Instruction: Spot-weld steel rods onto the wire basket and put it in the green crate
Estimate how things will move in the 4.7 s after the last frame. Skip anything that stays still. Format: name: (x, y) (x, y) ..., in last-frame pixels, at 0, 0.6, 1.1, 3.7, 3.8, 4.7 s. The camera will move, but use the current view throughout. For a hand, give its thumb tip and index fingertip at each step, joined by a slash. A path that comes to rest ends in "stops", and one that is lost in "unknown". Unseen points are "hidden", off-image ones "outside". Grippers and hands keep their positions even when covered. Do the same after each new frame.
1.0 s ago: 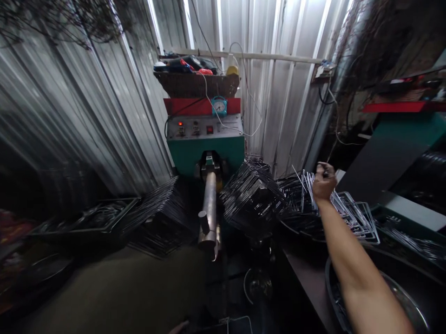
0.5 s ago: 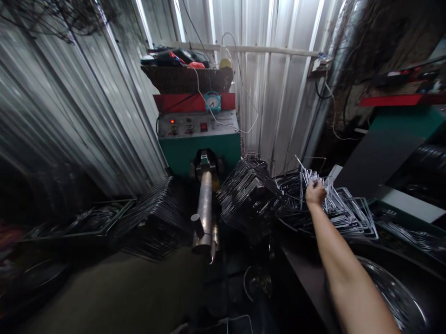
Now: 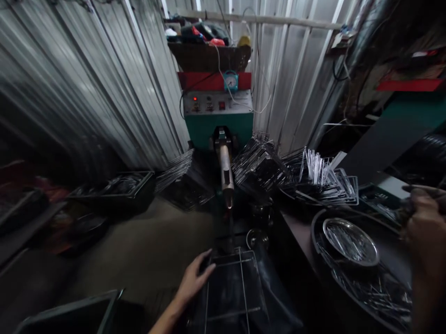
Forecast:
wire basket: (232, 292) (215, 311) (215, 311) (222, 328) (222, 328) (225, 310)
square wire frame: (369, 158) (226, 302) (224, 275) (221, 328) (221, 329) (226, 314)
square wire frame: (372, 158) (262, 256) (313, 231) hidden hidden hidden
left hand: (214, 263)/(213, 251) (173, 279)/(183, 270) (173, 297)/(183, 286) outside unknown
right hand: (410, 189)/(400, 187) (287, 249)/(283, 245) (359, 244)/(352, 246) (257, 300)/(254, 302) (258, 296)/(256, 297) (255, 283)/(256, 285)

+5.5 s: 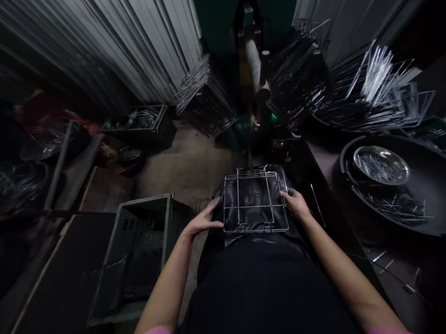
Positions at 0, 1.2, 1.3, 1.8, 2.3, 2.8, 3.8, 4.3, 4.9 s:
square wire frame: hidden (341, 168) (330, 170) (254, 201) (255, 201) (254, 201) hidden hidden hidden
wire grid panel: hidden hidden hidden hidden hidden hidden hidden (208, 102) (185, 121)
left hand: (224, 221)/(222, 197) (245, 156)/(242, 138) (237, 159)/(234, 143) (224, 192)/(225, 183) (226, 196)/(222, 184) (228, 196)/(226, 186) (224, 121)/(218, 120) (228, 107)/(216, 106) (159, 117)/(172, 116)
right hand: (280, 191)/(281, 194) (370, 191)/(357, 183) (346, 183)/(336, 176) (283, 192)/(284, 177) (283, 191)/(281, 180) (280, 193)/(277, 183) (289, 181)/(285, 181) unknown

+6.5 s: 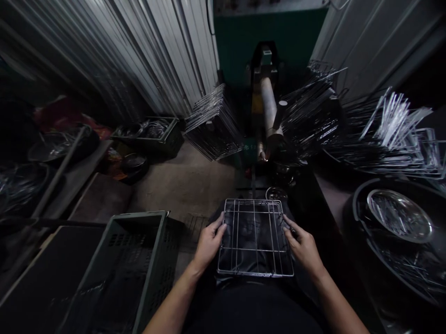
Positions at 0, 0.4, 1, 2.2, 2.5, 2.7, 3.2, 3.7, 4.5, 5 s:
wire basket: (255, 238) (256, 238) (255, 240) (262, 292) (263, 299) (246, 251) (240, 201) (240, 190) (239, 180) (239, 179)
wire grid panel: (255, 238) (256, 237) (255, 238) (260, 271) hidden hidden hidden hidden hidden hidden
left hand: (226, 225)/(227, 214) (228, 257)/(224, 223) (221, 235)/(218, 216) (208, 289)/(208, 235) (236, 333)/(213, 262) (256, 281)/(255, 232) (259, 219)/(263, 187) (256, 202)/(260, 174) (252, 192)/(259, 167) (254, 189)/(259, 163)
right hand: (284, 227)/(282, 215) (286, 236)/(284, 221) (298, 219)/(296, 209) (335, 231)/(333, 229) (322, 243)/(321, 236) (314, 246)/(314, 236) (270, 208)/(277, 211) (267, 204)/(261, 194) (265, 190)/(260, 188) (267, 186)/(262, 185)

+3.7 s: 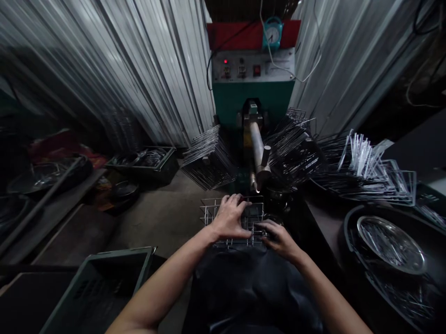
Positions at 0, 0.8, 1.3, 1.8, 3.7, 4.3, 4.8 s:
wire basket: (233, 223) (232, 212) (232, 211) (234, 208) (238, 205) stops
bunch of short steel rods: hidden hidden hidden hidden (379, 266) (370, 277) (343, 269)
left hand: (249, 236)/(252, 205) (245, 224)/(251, 198) (247, 220)/(250, 194) (247, 213)/(250, 189) (231, 203)/(230, 185) (231, 204)/(230, 183) (230, 206)/(229, 181)
right hand: (260, 238)/(254, 227) (257, 221)/(253, 219) (259, 217)/(254, 216) (261, 211)/(254, 209) (381, 267)/(383, 268) (367, 276)/(364, 274) unknown

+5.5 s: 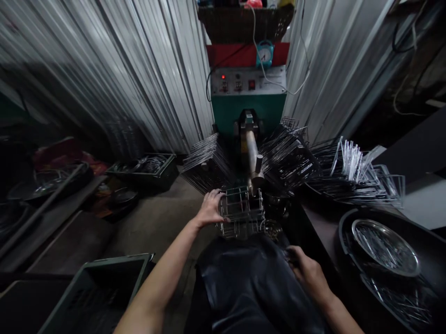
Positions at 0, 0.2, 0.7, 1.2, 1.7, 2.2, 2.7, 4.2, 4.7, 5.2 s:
wire basket: (242, 212) (239, 216) (253, 236) (259, 232) (258, 221) (257, 216) (257, 214) (252, 203) (251, 205) (245, 230)
bunch of short steel rods: (290, 256) (257, 240) (260, 235) (260, 237) (255, 228) (256, 219) (256, 215) hidden (302, 251) (301, 268)
left hand: (229, 221)/(225, 195) (230, 229)/(222, 203) (241, 248)/(245, 219) (249, 243)/(251, 214) (247, 234)/(246, 203) (246, 226)/(246, 198) (246, 222)/(246, 194) (238, 207)/(224, 183) (236, 210)/(228, 191) (253, 247)/(253, 213)
right hand: (290, 262)/(285, 254) (267, 251)/(264, 244) (263, 244)/(259, 237) (267, 249)/(259, 245) (263, 233)/(256, 233) (261, 224)/(256, 224) (261, 218)/(255, 218) unknown

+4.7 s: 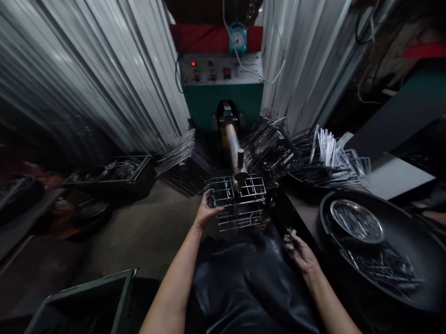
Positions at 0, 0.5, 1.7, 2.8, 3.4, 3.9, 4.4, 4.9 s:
wire basket: (238, 201) (234, 228) (217, 219) (217, 216) (220, 212) (223, 210) (226, 205) (229, 203)
bunch of short steel rods: (291, 238) (291, 255) (246, 221) (242, 214) (243, 205) (248, 204) (250, 196) (273, 235)
left hand: (223, 208)/(213, 190) (243, 244)/(241, 210) (231, 231)/(236, 200) (231, 221)/(235, 193) (231, 212)/(234, 187) (233, 208)/(234, 184) (234, 198)/(232, 177) (218, 210)/(216, 182)
right hand: (290, 234)/(290, 232) (285, 251)/(286, 247) (245, 226)/(237, 219) (244, 216)/(237, 216) (244, 209)/(237, 207) (246, 205)/(244, 201) (246, 195)/(244, 196) (272, 231)/(270, 227)

